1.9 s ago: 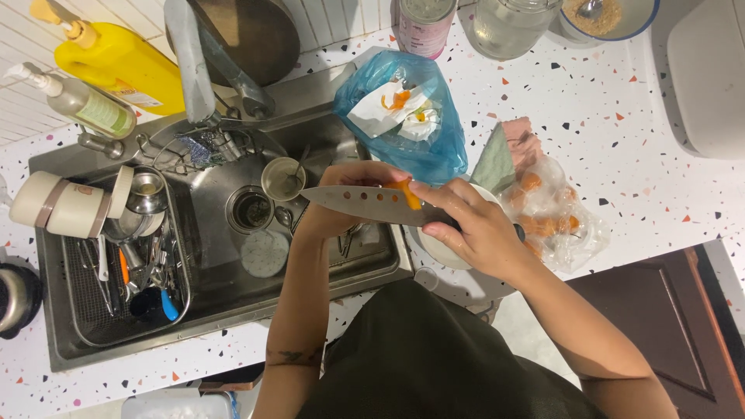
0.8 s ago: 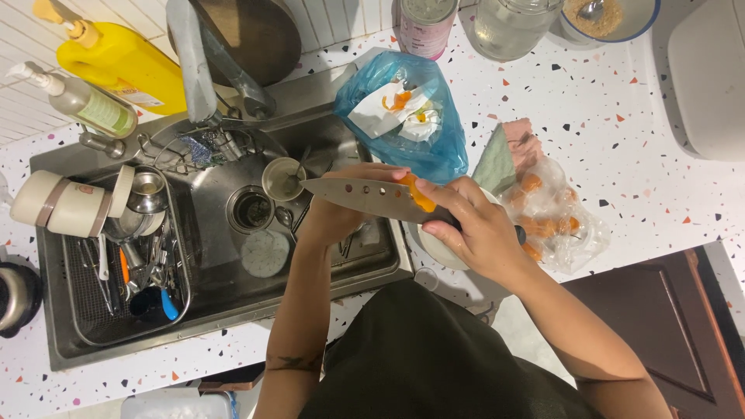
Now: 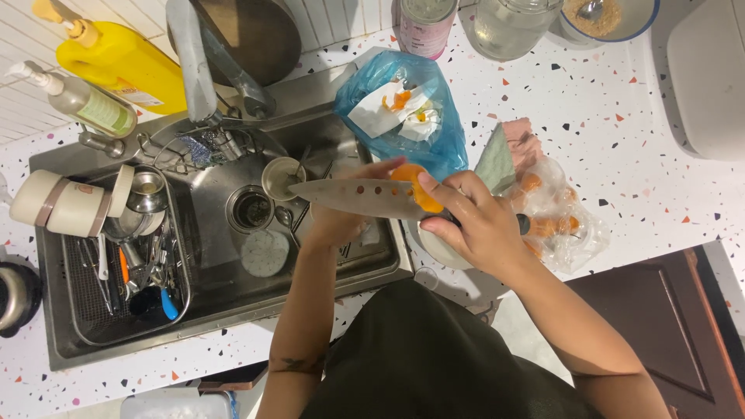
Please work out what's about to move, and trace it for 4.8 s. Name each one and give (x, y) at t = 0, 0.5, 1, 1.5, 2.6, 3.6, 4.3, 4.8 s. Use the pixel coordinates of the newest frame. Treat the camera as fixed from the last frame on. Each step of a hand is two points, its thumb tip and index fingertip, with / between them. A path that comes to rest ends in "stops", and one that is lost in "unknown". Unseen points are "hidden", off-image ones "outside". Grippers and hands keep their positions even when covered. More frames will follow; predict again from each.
kitchen knife with perforated blade and black handle: (402, 201) (404, 205) (401, 200) (400, 200) (402, 190) (394, 158) (425, 138) (373, 178)
small round orange fruit: (404, 182) (397, 178) (398, 177) (401, 179) (397, 181) (378, 181) (359, 170) (367, 158)
left hand: (391, 210)/(401, 165) (372, 188)/(379, 155) (381, 195)/(386, 161) (378, 199)/(382, 163) (397, 207)/(390, 181) (372, 200)/(359, 169) (349, 182)/(350, 150) (362, 176)/(354, 144)
right hand: (421, 223)/(420, 178) (424, 223)/(417, 172) (417, 219)/(418, 164) (418, 221)/(423, 162) (425, 212)/(416, 169) (413, 155)/(400, 166) (411, 113)/(418, 95) (387, 196)/(377, 151)

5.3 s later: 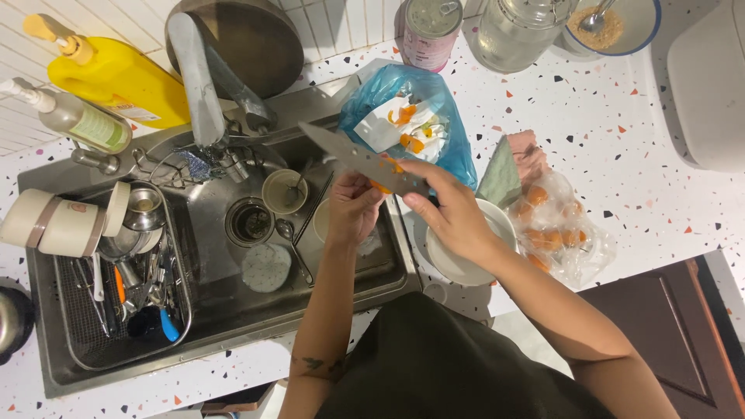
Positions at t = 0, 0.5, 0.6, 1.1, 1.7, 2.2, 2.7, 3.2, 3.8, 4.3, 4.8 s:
kitchen knife with perforated blade and black handle: (392, 178) (391, 150) (400, 140) (417, 124) (441, 230) (482, 281) (496, 288) (495, 274) (499, 276) (492, 267) (513, 252)
small round orange fruit: (385, 176) (379, 169) (380, 171) (377, 165) (431, 199) (470, 255) (485, 267) (483, 260) (475, 261) (477, 258) (476, 245)
left hand: (380, 191)/(369, 160) (370, 182)/(364, 155) (369, 182)/(364, 155) (365, 177)/(360, 150) (425, 214)/(419, 184) (465, 271)/(461, 239) (484, 286)/(481, 257) (476, 274)/(475, 254) (476, 271)/(474, 252) (476, 264)/(475, 246) (468, 249)/(473, 223)
right hand: (405, 196)/(398, 163) (407, 157)/(393, 146) (412, 142)/(399, 134) (420, 134)/(424, 114) (453, 254)/(461, 213) (488, 301)/(499, 261) (503, 308)/(509, 273) (502, 291)/(509, 264) (510, 288)/(503, 262) (505, 273)/(500, 261) (526, 270)/(513, 251)

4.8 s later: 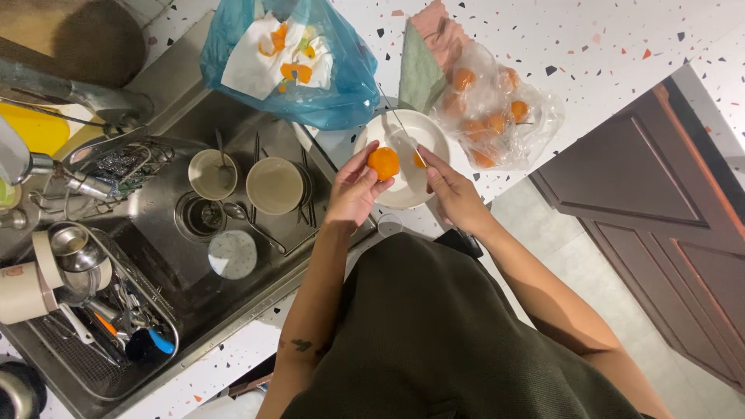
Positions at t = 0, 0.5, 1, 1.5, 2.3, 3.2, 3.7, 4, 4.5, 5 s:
kitchen knife with perforated blade and black handle: (419, 155) (394, 188) (392, 187) (386, 185) (387, 185) (402, 172) (424, 163) (415, 167) (399, 191) (397, 187)
small round orange fruit: (383, 163) (389, 161) (388, 163) (378, 163) (380, 172) (390, 182) (389, 169) (390, 170) (390, 163) (390, 164)
left hand: (375, 171)/(374, 142) (381, 170)/(381, 148) (378, 172)/(380, 149) (364, 170)/(370, 147) (367, 179)/(378, 152) (385, 182)/(386, 168) (380, 176)/(384, 145) (373, 169)/(381, 148) (382, 164)/(388, 146) (379, 172)/(382, 155)
right hand: (435, 168)/(422, 153) (403, 206)/(408, 157) (398, 204)/(404, 160) (398, 200)/(398, 157) (397, 200)/(395, 161) (403, 182)/(401, 153) (433, 164)/(429, 141) (429, 179)/(417, 159) (410, 206)/(410, 164) (406, 207)/(406, 166)

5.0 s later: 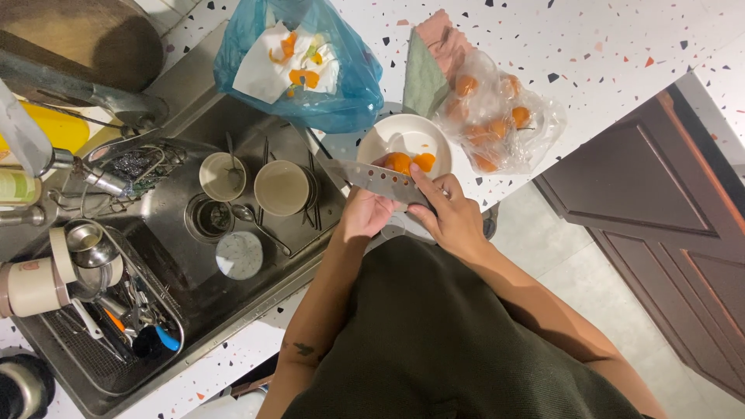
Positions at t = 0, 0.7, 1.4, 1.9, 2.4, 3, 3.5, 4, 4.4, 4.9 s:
small round orange fruit: (396, 165) (395, 169) (397, 171) (396, 175) (393, 181) (392, 188) (394, 177) (397, 181) (397, 179) (398, 174)
left hand: (385, 173)/(388, 156) (387, 184)/(390, 159) (384, 173)/(391, 159) (383, 176)/(390, 162) (382, 185)/(389, 163) (386, 186)/(390, 169) (375, 169)/(388, 158) (390, 193)/(389, 167) (396, 198)/(392, 174) (393, 191)/(388, 161)

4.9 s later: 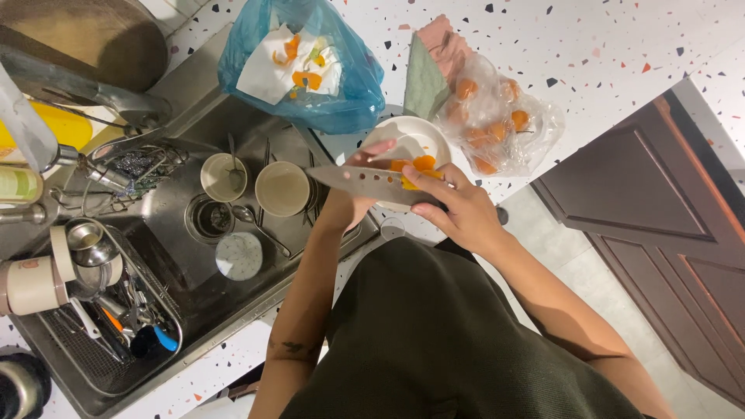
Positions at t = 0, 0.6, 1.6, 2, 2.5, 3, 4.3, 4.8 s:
kitchen knife with perforated blade and black handle: (399, 189) (399, 187) (393, 182) (397, 167) (337, 66) (361, 140) (377, 166) (334, 102)
small round orange fruit: (399, 175) (395, 170) (387, 169) (377, 169) (370, 175) (355, 158) (365, 155) (348, 163)
left hand: (394, 191)/(389, 161) (394, 193)/(389, 155) (396, 183)/(394, 144) (382, 183)/(375, 152) (370, 187)/(367, 158) (354, 171)/(349, 146) (378, 175)/(364, 144) (348, 176)/(338, 147)
right hand: (414, 207)/(406, 172) (410, 205)/(405, 166) (407, 200)/(398, 168) (413, 166)/(394, 158) (337, 55)/(357, 89) (364, 157)/(358, 125) (382, 180)/(371, 148) (342, 114)/(339, 83)

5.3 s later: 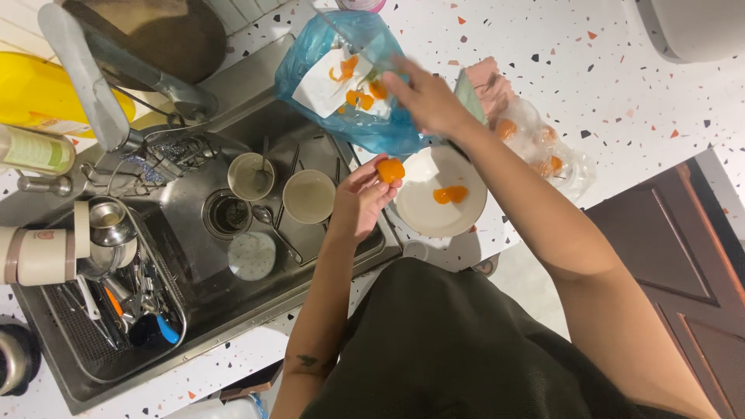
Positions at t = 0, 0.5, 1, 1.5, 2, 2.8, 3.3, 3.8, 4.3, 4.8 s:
kitchen knife with perforated blade and black handle: (391, 74) (433, 178) (443, 204) (442, 201) (441, 197) (441, 209) (437, 209) (434, 206) (431, 206) (435, 191)
small round orange fruit: (390, 170) (419, 172) (431, 185) (433, 187) (436, 188) (429, 187) (428, 188) (429, 191) (424, 191) (434, 194)
left hand: (385, 187)/(385, 158) (414, 181)/(413, 163) (433, 193)/(430, 171) (433, 196)/(429, 174) (441, 201)/(436, 174) (429, 190)/(433, 168) (428, 192)/(430, 170) (429, 196)/(428, 176) (422, 193)/(421, 175) (431, 209)/(430, 192)
right hand: (386, 76)/(393, 59) (446, 192)/(436, 166) (448, 218)/(449, 187) (445, 212)/(450, 192) (443, 207)/(452, 192) (445, 221)/(443, 195) (442, 222)/(447, 190) (437, 217)/(445, 192) (435, 216)/(440, 195) (437, 203)/(444, 194)

